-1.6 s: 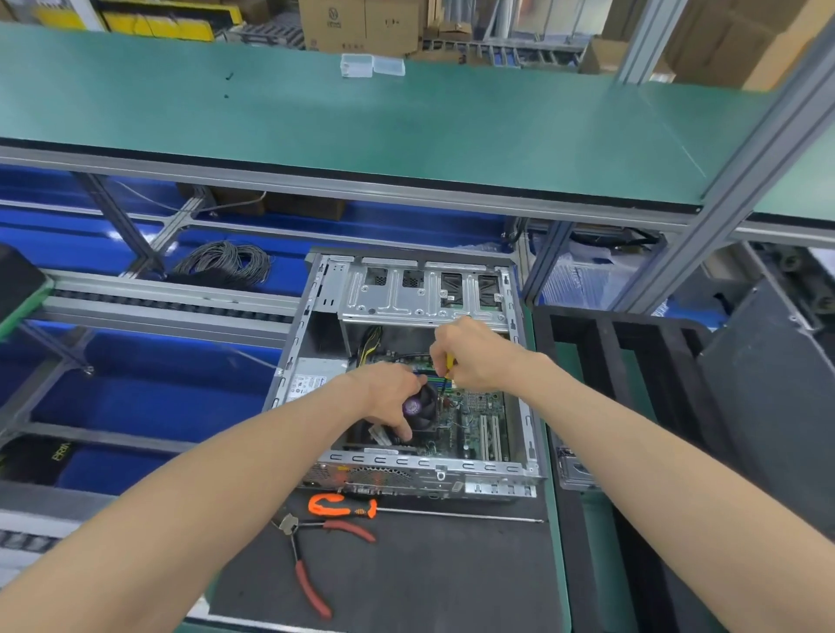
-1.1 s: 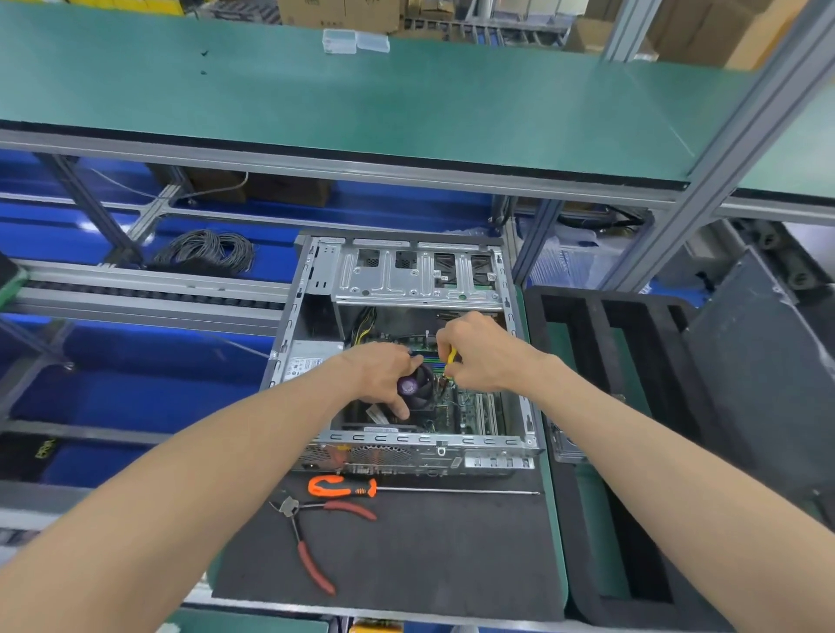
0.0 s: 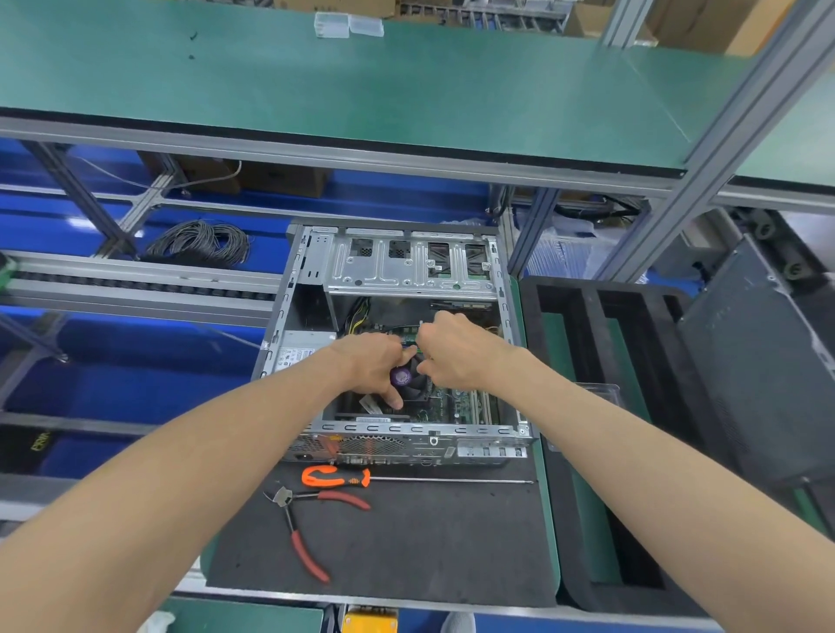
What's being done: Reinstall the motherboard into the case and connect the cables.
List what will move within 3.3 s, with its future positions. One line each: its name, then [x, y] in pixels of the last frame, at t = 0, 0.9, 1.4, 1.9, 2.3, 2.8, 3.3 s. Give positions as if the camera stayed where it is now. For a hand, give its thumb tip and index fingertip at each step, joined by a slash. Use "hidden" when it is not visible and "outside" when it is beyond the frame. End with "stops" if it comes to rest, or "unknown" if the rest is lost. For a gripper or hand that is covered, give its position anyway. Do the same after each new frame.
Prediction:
yellow-handled screwdriver: hidden hidden hidden hidden hidden [428, 308] [383, 316]
left hand: [402, 403]/[395, 358] [405, 403]/[394, 362] [404, 406]/[389, 367] [404, 406]/[397, 370] [400, 402]/[394, 369] [364, 347]/[381, 341] [338, 344]/[364, 360]
right hand: [423, 357]/[436, 351] [432, 363]/[440, 357] [431, 368]/[442, 360] [431, 366]/[429, 364] [427, 361]/[431, 362] [426, 313]/[418, 316] [387, 318]/[380, 322]

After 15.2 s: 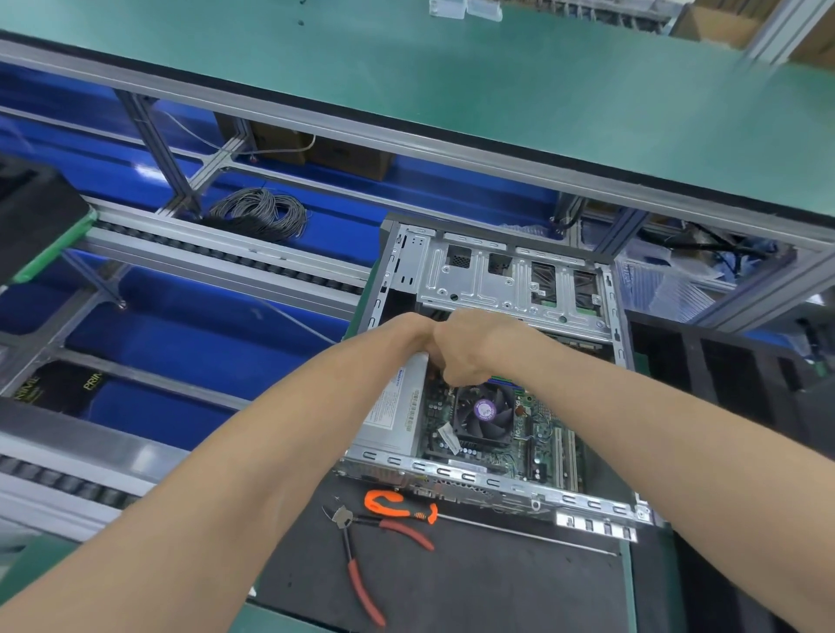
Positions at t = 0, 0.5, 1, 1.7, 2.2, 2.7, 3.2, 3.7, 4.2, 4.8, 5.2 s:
yellow-handled screwdriver: hidden hidden [486, 363] [494, 366] [485, 382] [468, 409] hidden hidden hidden hidden hidden

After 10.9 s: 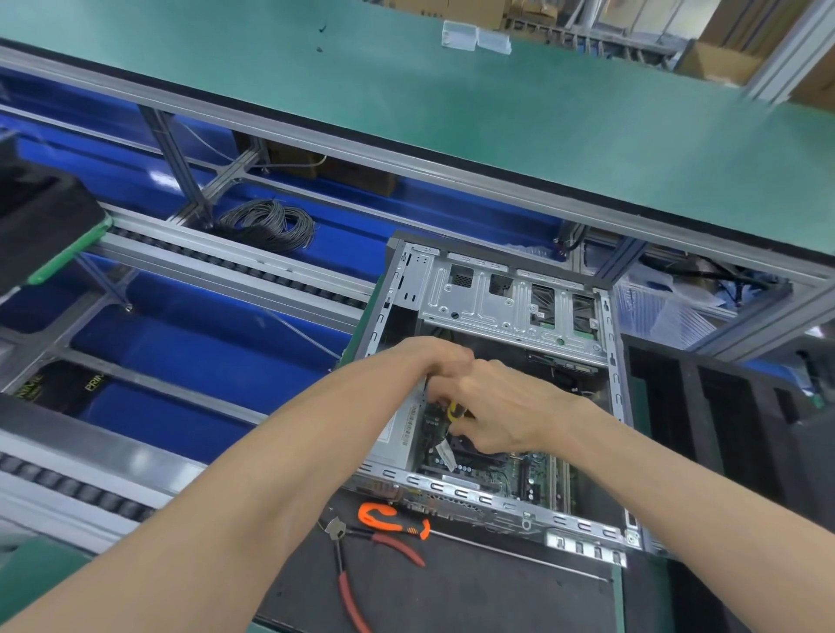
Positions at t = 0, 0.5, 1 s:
yellow-handled screwdriver: [453, 411] [458, 408] [475, 385]
right hand: [449, 418]/[439, 403] [446, 415]/[443, 392] [483, 393]/[477, 387]

